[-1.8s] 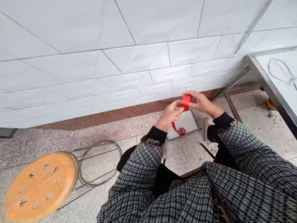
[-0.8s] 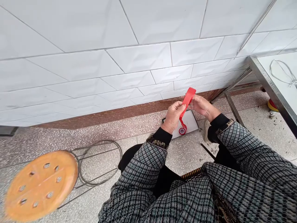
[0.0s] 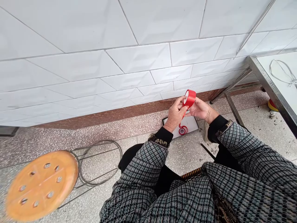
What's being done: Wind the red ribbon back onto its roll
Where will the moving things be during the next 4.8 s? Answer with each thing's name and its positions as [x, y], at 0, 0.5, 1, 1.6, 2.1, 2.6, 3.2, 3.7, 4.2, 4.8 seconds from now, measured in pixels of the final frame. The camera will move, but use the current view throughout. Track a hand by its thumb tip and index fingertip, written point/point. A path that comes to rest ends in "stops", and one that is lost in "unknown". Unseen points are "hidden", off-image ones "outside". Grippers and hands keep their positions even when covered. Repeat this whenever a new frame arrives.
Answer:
left hand: [188, 107]/[187, 99] [189, 107]/[186, 101] [190, 110]/[190, 105] [188, 104]/[185, 109] [191, 105]/[188, 108] [190, 105]/[187, 110] [190, 108]/[188, 100] [190, 111]/[187, 104] [191, 108]/[189, 104] [187, 103]/[184, 109]
right hand: [186, 98]/[184, 101] [185, 101]/[182, 97] [189, 106]/[186, 100] [192, 96]/[191, 94] [188, 97]/[189, 99] [188, 96]/[188, 96] [187, 101]/[184, 100] [186, 106]/[184, 98] [187, 104]/[187, 102] [190, 98]/[191, 96]

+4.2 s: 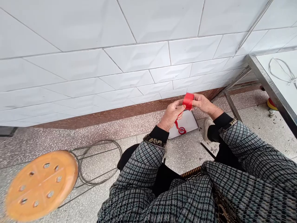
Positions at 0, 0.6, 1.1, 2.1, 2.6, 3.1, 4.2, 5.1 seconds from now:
red ribbon roll: [188, 101] [191, 94] [188, 97] [187, 99] [188, 97] [190, 94] [188, 99] [188, 101]
left hand: [190, 107]/[188, 103] [186, 102]/[183, 108] [190, 104]/[185, 110] [189, 106]/[185, 102] [186, 103]/[181, 102] [188, 104]/[188, 110] [187, 105]/[183, 104] [189, 109]/[186, 102]
right hand: [186, 103]/[186, 101] [189, 97]/[190, 95] [183, 99]/[185, 99] [183, 102]/[181, 101] [185, 99]/[184, 94] [187, 97]/[186, 93] [183, 97]/[185, 102] [185, 102]/[182, 95]

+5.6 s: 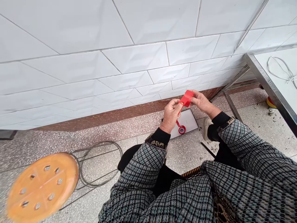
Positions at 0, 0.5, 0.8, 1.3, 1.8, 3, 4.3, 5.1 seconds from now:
red ribbon roll: [188, 98] [190, 95] [189, 95] [184, 94] [183, 93] [184, 95] [187, 93] [185, 91]
left hand: [185, 103]/[182, 103] [188, 104]/[185, 110] [185, 102]/[182, 110] [184, 99]/[182, 108] [182, 98]/[176, 99] [184, 98]/[179, 97] [189, 97]/[184, 94] [184, 94]/[179, 97]
right hand: [186, 97]/[186, 94] [186, 95]/[187, 94] [186, 96]/[185, 95] [179, 96]/[181, 98] unknown

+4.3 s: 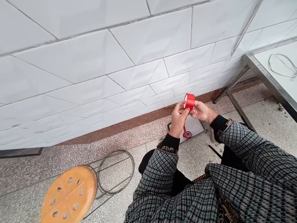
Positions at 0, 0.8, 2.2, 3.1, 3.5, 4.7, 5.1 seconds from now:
left hand: [192, 106]/[187, 103] [186, 105]/[181, 106] [191, 108]/[187, 113] [191, 110]/[186, 106] [188, 106]/[184, 108] [193, 109]/[192, 116] [192, 109]/[191, 115]
right hand: [185, 103]/[186, 103] [186, 103]/[184, 97] [184, 103]/[186, 105] [186, 107]/[183, 100] [186, 101]/[186, 102] [189, 101]/[188, 103] [188, 102]/[185, 104]

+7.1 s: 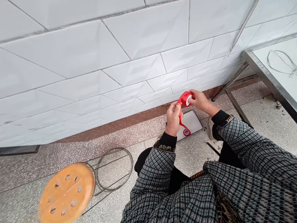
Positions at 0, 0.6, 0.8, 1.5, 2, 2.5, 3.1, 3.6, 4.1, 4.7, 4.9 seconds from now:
red ribbon roll: [187, 99] [190, 101] [191, 102] [193, 104] [194, 99] [193, 97] [192, 99] [191, 102] [189, 104] [189, 100] [189, 99]
left hand: [180, 101]/[181, 105] [181, 103]/[177, 111] [182, 104]/[177, 111] [179, 109]/[177, 112] [188, 113]/[184, 116] [192, 110]/[191, 115] [191, 108]/[191, 114] [192, 111]/[188, 103] [191, 112]/[186, 106] [189, 108]/[188, 112] [189, 107]/[189, 112]
right hand: [188, 99]/[186, 94] [194, 100]/[190, 93] [194, 101]/[191, 95] [197, 103]/[192, 95] [196, 100]/[192, 94] [190, 98]/[192, 99] [187, 97]/[188, 100] [185, 101]/[187, 104] [186, 108]/[183, 100] [187, 101]/[187, 99] [186, 101]/[187, 101]

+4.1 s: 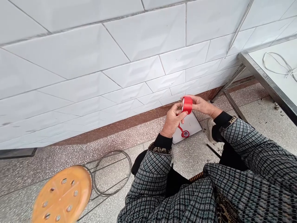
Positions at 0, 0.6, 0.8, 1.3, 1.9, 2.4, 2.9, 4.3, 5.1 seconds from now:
red ribbon roll: [187, 105] [187, 100] [187, 99] [189, 98] [189, 99] [189, 98] [189, 101] [192, 97] [189, 99]
left hand: [189, 112]/[184, 106] [187, 108]/[187, 112] [187, 107]/[187, 113] [190, 109]/[189, 111] [191, 108]/[189, 113] [190, 109]/[189, 115] [187, 110]/[184, 112] [186, 109]/[184, 112] [185, 108]/[179, 118]
right hand: [184, 108]/[181, 101] [185, 102]/[185, 100] [184, 101]/[185, 101] [184, 100]/[187, 103] [186, 100]/[183, 100] [186, 100]/[188, 100] [185, 102]/[184, 102] [191, 100]/[189, 95] [186, 100]/[188, 100]

